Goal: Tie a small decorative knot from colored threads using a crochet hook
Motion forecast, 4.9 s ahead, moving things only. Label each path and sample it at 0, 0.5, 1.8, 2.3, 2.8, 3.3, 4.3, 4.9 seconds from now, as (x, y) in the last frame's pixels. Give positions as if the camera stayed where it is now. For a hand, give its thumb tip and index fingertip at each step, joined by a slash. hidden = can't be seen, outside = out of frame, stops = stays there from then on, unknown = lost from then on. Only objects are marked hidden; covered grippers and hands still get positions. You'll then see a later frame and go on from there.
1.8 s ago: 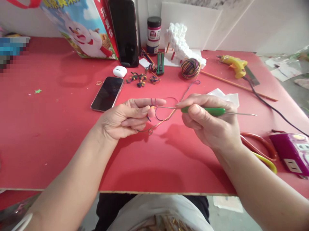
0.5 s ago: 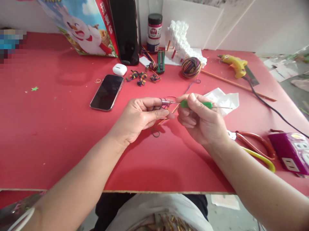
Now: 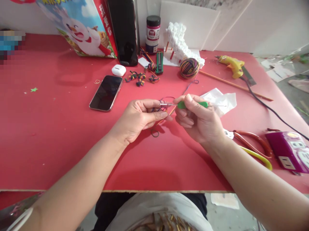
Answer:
green-handled crochet hook: (193, 105) (201, 107) (182, 120) (184, 118) (197, 108) (202, 107) (197, 109) (202, 106)
multicolored thread with small knot: (163, 108) (166, 113) (163, 104) (163, 105) (162, 110) (164, 113) (170, 112) (173, 112)
left hand: (173, 115)/(172, 106) (174, 119)/(175, 111) (171, 105)/(167, 98) (169, 105)/(164, 96) (166, 110)/(167, 103) (168, 114)/(170, 107) (174, 115)/(174, 109) (173, 110)/(176, 107)
right hand: (183, 93)/(175, 103) (183, 100)/(181, 109) (168, 116)/(161, 110) (169, 112)/(164, 109) (179, 101)/(176, 106) (182, 101)/(182, 107) (182, 102)/(179, 110) (189, 96)/(176, 109)

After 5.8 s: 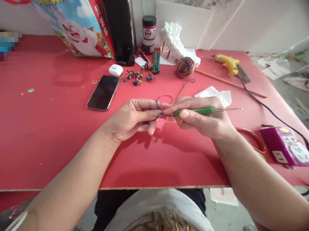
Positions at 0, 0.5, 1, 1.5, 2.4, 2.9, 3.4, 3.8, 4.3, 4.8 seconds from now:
green-handled crochet hook: (194, 112) (183, 118) (180, 118) (181, 110) (179, 109) (179, 108) (179, 108) (182, 105) (179, 108) (182, 104)
multicolored thread with small knot: (165, 116) (158, 107) (159, 108) (159, 105) (157, 105) (159, 105) (158, 106) (162, 103) (160, 106) (161, 101)
left hand: (171, 115)/(169, 110) (161, 107)/(166, 97) (169, 102)/(165, 102) (168, 105)/(164, 94) (159, 103)/(159, 91) (163, 101)/(160, 91) (165, 102)/(160, 93) (168, 104)/(161, 89) (170, 105)/(161, 93) (169, 103)/(164, 100)
right hand: (179, 113)/(168, 114) (168, 118)/(158, 108) (164, 118)/(156, 109) (169, 107)/(160, 102) (168, 107)/(159, 102) (169, 104)/(160, 100) (171, 105)/(161, 100) (174, 100)/(166, 95) (173, 104)/(162, 99) (177, 96)/(165, 97)

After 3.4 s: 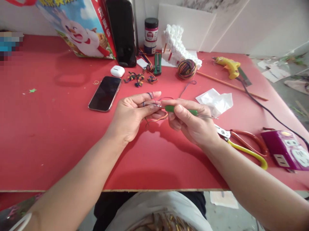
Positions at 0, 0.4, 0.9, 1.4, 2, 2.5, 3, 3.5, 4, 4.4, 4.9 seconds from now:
green-handled crochet hook: (182, 110) (185, 107) (182, 110) (185, 107) (186, 109) (183, 113) (183, 113) (185, 105) (184, 108) (180, 110) (183, 108)
multicolored thread with small knot: (161, 108) (164, 105) (162, 108) (164, 104) (163, 106) (163, 106) (162, 105) (165, 103) (164, 105) stops
left hand: (168, 104)/(162, 95) (170, 106)/(164, 91) (173, 108)/(163, 95) (172, 105)/(167, 102) (165, 106)/(162, 106) (166, 104)/(167, 110) (172, 108)/(167, 110) (167, 104)/(169, 103) (170, 104)/(166, 109) (162, 104)/(163, 103) (163, 105)/(164, 100)
right hand: (174, 108)/(163, 103) (177, 103)/(168, 98) (176, 106)/(165, 102) (180, 99)/(168, 99) (181, 104)/(165, 101) (171, 114)/(159, 103) (169, 112)/(159, 103) (176, 103)/(169, 99) (173, 108)/(165, 100) (168, 110)/(162, 101) (173, 107)/(168, 100)

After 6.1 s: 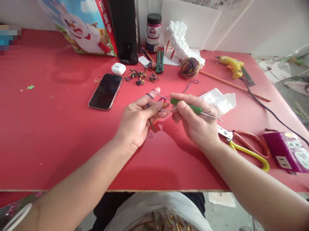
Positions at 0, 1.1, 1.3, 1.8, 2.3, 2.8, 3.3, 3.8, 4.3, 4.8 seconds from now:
green-handled crochet hook: (186, 107) (185, 115) (184, 114) (181, 115) (187, 108) (190, 106) (191, 105) (193, 104) (199, 106) (198, 103)
multicolored thread with small knot: (165, 104) (165, 107) (165, 106) (165, 107) (160, 104) (159, 102) (157, 101) (154, 100) (152, 102) (157, 105)
left hand: (162, 102)/(163, 89) (171, 102)/(149, 73) (170, 101)/(147, 75) (167, 103)/(151, 80) (162, 100)/(149, 81) (159, 100)/(147, 80) (158, 99)/(146, 81) (156, 96)/(147, 73) (155, 99)/(159, 82) (161, 102)/(163, 83)
right hand: (178, 104)/(172, 96) (175, 109)/(165, 103) (175, 110)/(165, 100) (173, 111)/(165, 99) (180, 107)/(170, 97) (184, 103)/(174, 95) (185, 102)/(174, 95) (186, 102)/(175, 96) (193, 102)/(181, 98) (194, 97)/(180, 99)

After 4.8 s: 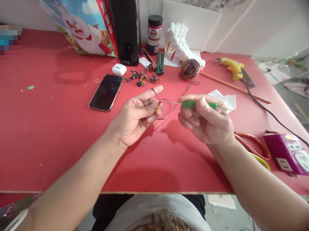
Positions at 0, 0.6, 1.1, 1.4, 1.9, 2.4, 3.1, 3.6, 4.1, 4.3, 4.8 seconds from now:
green-handled crochet hook: (199, 105) (194, 114) (199, 109) (193, 115) (190, 116) (184, 119) (192, 108) (194, 108) (195, 109) (196, 106) (190, 107)
multicolored thread with small knot: (158, 107) (172, 110) (175, 100) (170, 105) (162, 103) (163, 110) (167, 107) (169, 112) (170, 112) (172, 107) (169, 106)
left hand: (162, 104)/(164, 84) (178, 108)/(166, 77) (176, 102)/(171, 91) (165, 90)/(172, 100) (173, 106)/(167, 91) (171, 106)/(169, 94) (166, 100)/(170, 101) (147, 89)/(139, 86) (166, 107)/(172, 113) (172, 103)/(174, 104) (176, 106)/(168, 100)
right hand: (196, 99)/(182, 101) (175, 109)/(177, 107) (179, 106)/(176, 101) (174, 112)/(168, 109) (173, 114)/(166, 108) (171, 113)/(164, 107) (172, 109)/(172, 104) (173, 110)/(175, 108) (174, 108)/(174, 106) (175, 104)/(174, 104) (172, 106)/(170, 102)

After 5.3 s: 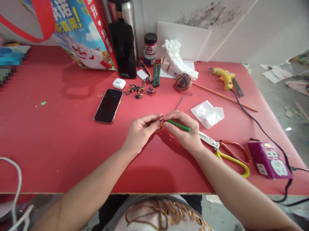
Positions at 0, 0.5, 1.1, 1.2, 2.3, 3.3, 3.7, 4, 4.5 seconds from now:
green-handled crochet hook: (179, 125) (179, 125) (177, 126) (177, 126) (182, 121) (186, 121) (189, 124) (184, 130) (169, 137)
left hand: (167, 122)/(165, 117) (168, 122)/(164, 116) (168, 121)/(164, 116) (168, 122)/(163, 113) (166, 123)/(161, 112) (166, 126)/(163, 113) (164, 127)/(165, 114) (164, 123)/(160, 111) (162, 121)/(159, 111)
right hand: (165, 123)/(165, 122) (164, 123)/(165, 121) (164, 123)/(165, 121) (164, 123)/(165, 121) (171, 116)/(171, 119) (177, 113)/(173, 121) (175, 117)/(174, 126) (168, 124)/(167, 127) (158, 130)/(154, 124)

